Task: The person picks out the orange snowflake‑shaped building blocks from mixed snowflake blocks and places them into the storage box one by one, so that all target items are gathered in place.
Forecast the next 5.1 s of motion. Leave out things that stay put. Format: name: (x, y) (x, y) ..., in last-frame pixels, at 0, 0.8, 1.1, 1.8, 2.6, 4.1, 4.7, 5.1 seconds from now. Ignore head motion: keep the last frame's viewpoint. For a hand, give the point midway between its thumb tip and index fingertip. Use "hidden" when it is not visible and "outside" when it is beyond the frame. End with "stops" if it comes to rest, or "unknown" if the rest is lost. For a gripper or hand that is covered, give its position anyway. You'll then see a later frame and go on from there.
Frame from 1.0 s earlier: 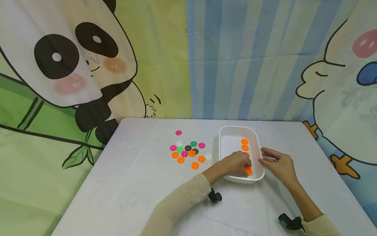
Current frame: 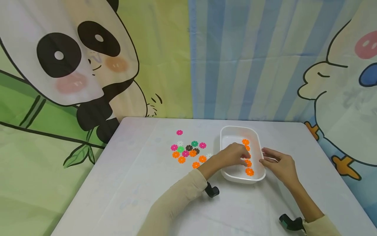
orange snowflake block: (193, 153) (193, 153) (193, 153) (193, 154) (193, 153) (231, 132) (240, 131) (238, 132)
left hand: (247, 163) (199, 146) (193, 153) (193, 156) (194, 156) (232, 131) (241, 130) (239, 131)

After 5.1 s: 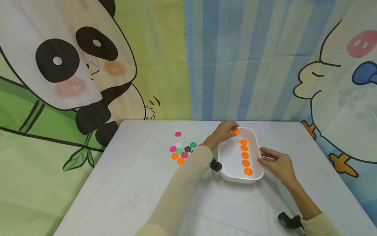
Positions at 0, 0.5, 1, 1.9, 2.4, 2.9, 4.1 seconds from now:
orange snowflake block: (236, 132) (238, 133) (238, 138) (237, 141) stops
left hand: (237, 131) (239, 132) (237, 136) (238, 139) (238, 134) (222, 133) (202, 161)

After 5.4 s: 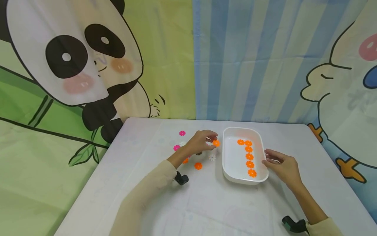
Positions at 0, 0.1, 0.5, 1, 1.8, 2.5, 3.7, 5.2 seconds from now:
orange snowflake block: (216, 143) (220, 142) (234, 142) (240, 144) (241, 147) stops
left hand: (216, 142) (219, 141) (234, 141) (241, 145) (241, 147) (243, 143) (199, 167) unknown

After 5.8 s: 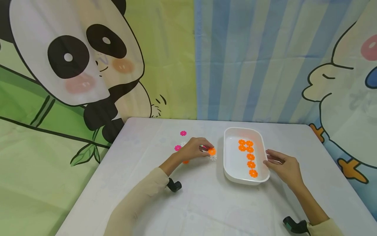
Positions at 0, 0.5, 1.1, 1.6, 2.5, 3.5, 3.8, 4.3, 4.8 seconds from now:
orange snowflake block: (211, 151) (227, 146) (242, 149) (242, 152) stops
left hand: (211, 153) (225, 147) (241, 150) (242, 154) (243, 155) (227, 139) (202, 140) (180, 156) (180, 159)

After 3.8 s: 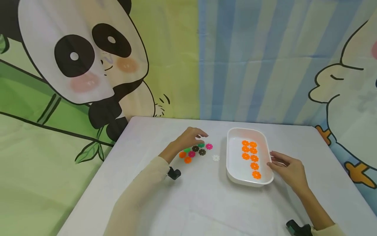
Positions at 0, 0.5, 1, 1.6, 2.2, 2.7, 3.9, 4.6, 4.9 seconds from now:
orange snowflake block: (182, 155) (183, 155) (182, 156) (180, 155) (177, 158) (175, 158) (210, 145) (237, 149) (243, 154)
left hand: (205, 140) (184, 156) (183, 158) (180, 158) (177, 161) (175, 160) (209, 146) (236, 150) (242, 155)

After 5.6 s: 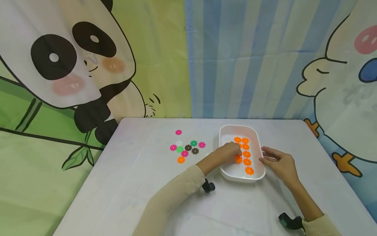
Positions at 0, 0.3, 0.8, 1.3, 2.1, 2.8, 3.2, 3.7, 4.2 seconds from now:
orange snowflake block: (181, 160) (181, 160) (181, 160) (181, 160) (181, 160) (181, 160) (181, 158) (186, 154) (200, 150)
left hand: (237, 160) (238, 161) (238, 161) (237, 152) (183, 158) (181, 161) (181, 161) (187, 156) (199, 151)

